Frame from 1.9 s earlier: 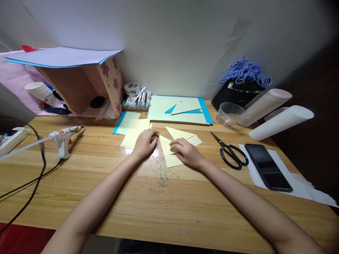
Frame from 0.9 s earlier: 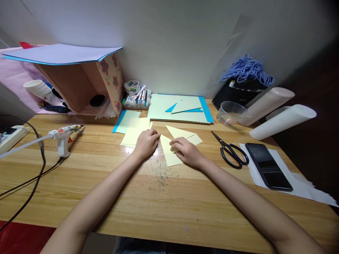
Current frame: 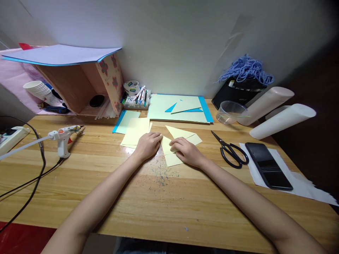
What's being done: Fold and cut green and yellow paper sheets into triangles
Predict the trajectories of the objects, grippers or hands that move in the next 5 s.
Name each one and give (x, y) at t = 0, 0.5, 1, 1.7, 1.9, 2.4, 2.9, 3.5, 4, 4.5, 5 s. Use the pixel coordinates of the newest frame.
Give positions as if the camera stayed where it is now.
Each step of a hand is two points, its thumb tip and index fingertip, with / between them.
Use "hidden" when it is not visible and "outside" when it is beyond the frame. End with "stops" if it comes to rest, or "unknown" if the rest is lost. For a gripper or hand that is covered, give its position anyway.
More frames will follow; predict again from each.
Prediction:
left hand: (158, 141)/(164, 138) (160, 142)/(165, 138) (164, 145)/(166, 137) (165, 144)/(165, 137) (165, 145)/(166, 137) (168, 148)/(166, 137) stops
right hand: (178, 150)/(172, 152) (178, 151)/(172, 152) (179, 151)/(172, 152) (178, 151)/(173, 152) (178, 152)/(172, 152) (171, 157)/(167, 146) (172, 152)/(173, 146) (183, 142)/(184, 149) (183, 142)/(178, 146) (176, 145)/(172, 144) (173, 150)/(170, 144)

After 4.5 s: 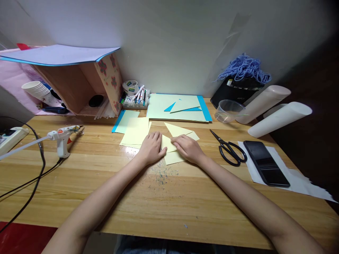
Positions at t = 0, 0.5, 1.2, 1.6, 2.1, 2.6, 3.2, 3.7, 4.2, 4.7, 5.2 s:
yellow paper sheet, first to be folded: (172, 150) (171, 152) (174, 151) (174, 150) (174, 151) (173, 152) (172, 149) (170, 150) (175, 151) (180, 137) (179, 136)
yellow paper sheet: (137, 131) (137, 131) (137, 131) (137, 131) (137, 131) (137, 131) (137, 131) (139, 131) (139, 130) (139, 130) (153, 129)
folded yellow paper triangle: (180, 131) (179, 129) (179, 131) (179, 131) (179, 131) (179, 131) (179, 131) (179, 131) (168, 131) (158, 129) (158, 129)
left hand: (167, 147)/(163, 135) (167, 147)/(168, 136) (167, 147)/(168, 135) (167, 147)/(168, 135) (167, 148)/(167, 135) (166, 147)/(166, 134) (146, 132)/(139, 123) (139, 130)/(125, 122) (138, 130)/(127, 127) (137, 129)/(126, 121) (146, 126)/(148, 124)
right hand: (175, 144)/(171, 143) (172, 148)/(169, 143) (183, 143)/(185, 150) (183, 141)/(185, 149) (182, 145)/(186, 151) (177, 143)/(182, 144) (176, 145)/(182, 144) (173, 149)/(180, 144) (178, 148)/(180, 146) (187, 133)/(185, 125) (182, 137)/(177, 128)

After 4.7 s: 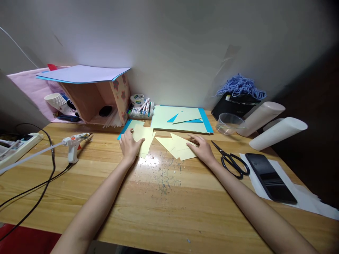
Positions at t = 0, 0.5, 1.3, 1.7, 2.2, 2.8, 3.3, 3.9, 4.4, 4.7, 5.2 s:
yellow paper sheet: (144, 139) (158, 138) (176, 151) (172, 155) (171, 156) (171, 156) (170, 156) (172, 157) (172, 157) (172, 157) (173, 154)
left hand: (142, 138)/(133, 130) (151, 136)/(152, 134) (165, 151)/(169, 144) (164, 152)/(169, 148) (158, 147)/(164, 143) (161, 150)/(169, 142) (164, 151)/(170, 144) (172, 157)/(173, 144) (173, 156)/(171, 143) (172, 154)/(171, 144) (164, 144)/(163, 139)
right hand: (189, 143)/(188, 135) (185, 147)/(180, 138) (184, 147)/(182, 142) (177, 158)/(169, 149) (177, 160)/(169, 153) (177, 160)/(170, 155) (176, 160)/(170, 154) (176, 160)/(169, 154) (176, 160)/(170, 154) (176, 159)/(170, 155) (182, 154)/(172, 150)

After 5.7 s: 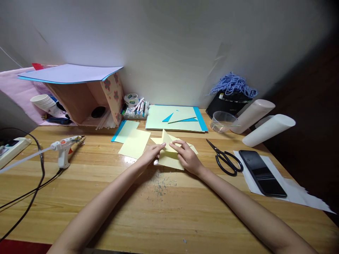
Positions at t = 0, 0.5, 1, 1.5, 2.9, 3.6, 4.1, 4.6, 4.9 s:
yellow paper sheet: (169, 152) (167, 174) (155, 161) (156, 160) (156, 162) (165, 168) (167, 168) (168, 163) (168, 162)
left hand: (167, 144)/(164, 154) (169, 165)/(166, 166) (162, 154)/(159, 150) (162, 154)/(159, 149) (160, 154)/(157, 154) (168, 157)/(163, 157) (168, 154)/(163, 155) (168, 151)/(163, 153) (168, 151)/(162, 153)
right hand: (180, 153)/(169, 144) (175, 149)/(173, 150) (175, 151)/(174, 147) (175, 150)/(174, 147) (177, 147)/(178, 148) (177, 146)/(176, 151) (172, 154)/(171, 154) (174, 152)/(170, 151) (172, 155)/(170, 154)

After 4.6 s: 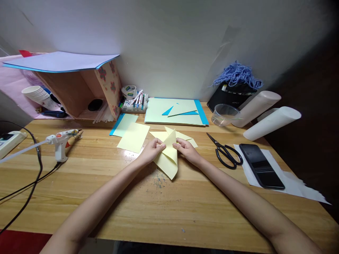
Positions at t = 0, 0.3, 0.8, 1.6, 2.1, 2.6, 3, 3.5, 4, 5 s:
yellow paper sheet: (167, 157) (167, 156) (166, 153) (162, 148) (169, 146) (169, 159) (170, 158) (170, 157) (169, 163) (173, 143)
left hand: (167, 145)/(162, 146) (167, 144)/(162, 146) (164, 142)/(159, 148) (158, 138)/(154, 144) (159, 141)/(155, 150) (167, 148)/(166, 151) (166, 148)/(165, 151) (164, 147)/(164, 150) (167, 150)/(166, 153) (150, 139)/(150, 143)
right hand: (173, 145)/(169, 144) (171, 149)/(169, 147) (170, 152)/(171, 155) (171, 152)/(173, 151) (179, 138)/(179, 142) (172, 149)/(170, 149) (174, 146)/(173, 147) (177, 141)/(175, 143) (171, 150)/(169, 151) (184, 135)/(184, 137)

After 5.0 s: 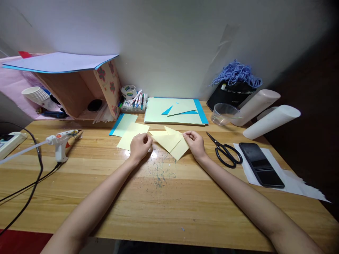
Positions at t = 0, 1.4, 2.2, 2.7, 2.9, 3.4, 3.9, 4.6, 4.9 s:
yellow paper sheet: (172, 143) (174, 132) stops
yellow paper sheet: (131, 134) (137, 134) (154, 138) (171, 143) (172, 145) (167, 149) (166, 149) (167, 151) (167, 152)
left hand: (149, 138)/(150, 143) (136, 134)/(128, 128) (154, 137)/(150, 129) (160, 144)/(159, 134) (161, 147)/(165, 141) (160, 147)/(164, 142) (156, 145)/(161, 141) (163, 148)/(167, 138) (166, 151)/(167, 137)
right hand: (184, 134)/(184, 136) (193, 137)/(190, 132) (177, 140)/(171, 139) (178, 139)/(177, 132) (179, 141)/(178, 132) (176, 149)/(166, 144) (175, 151)/(166, 146) stops

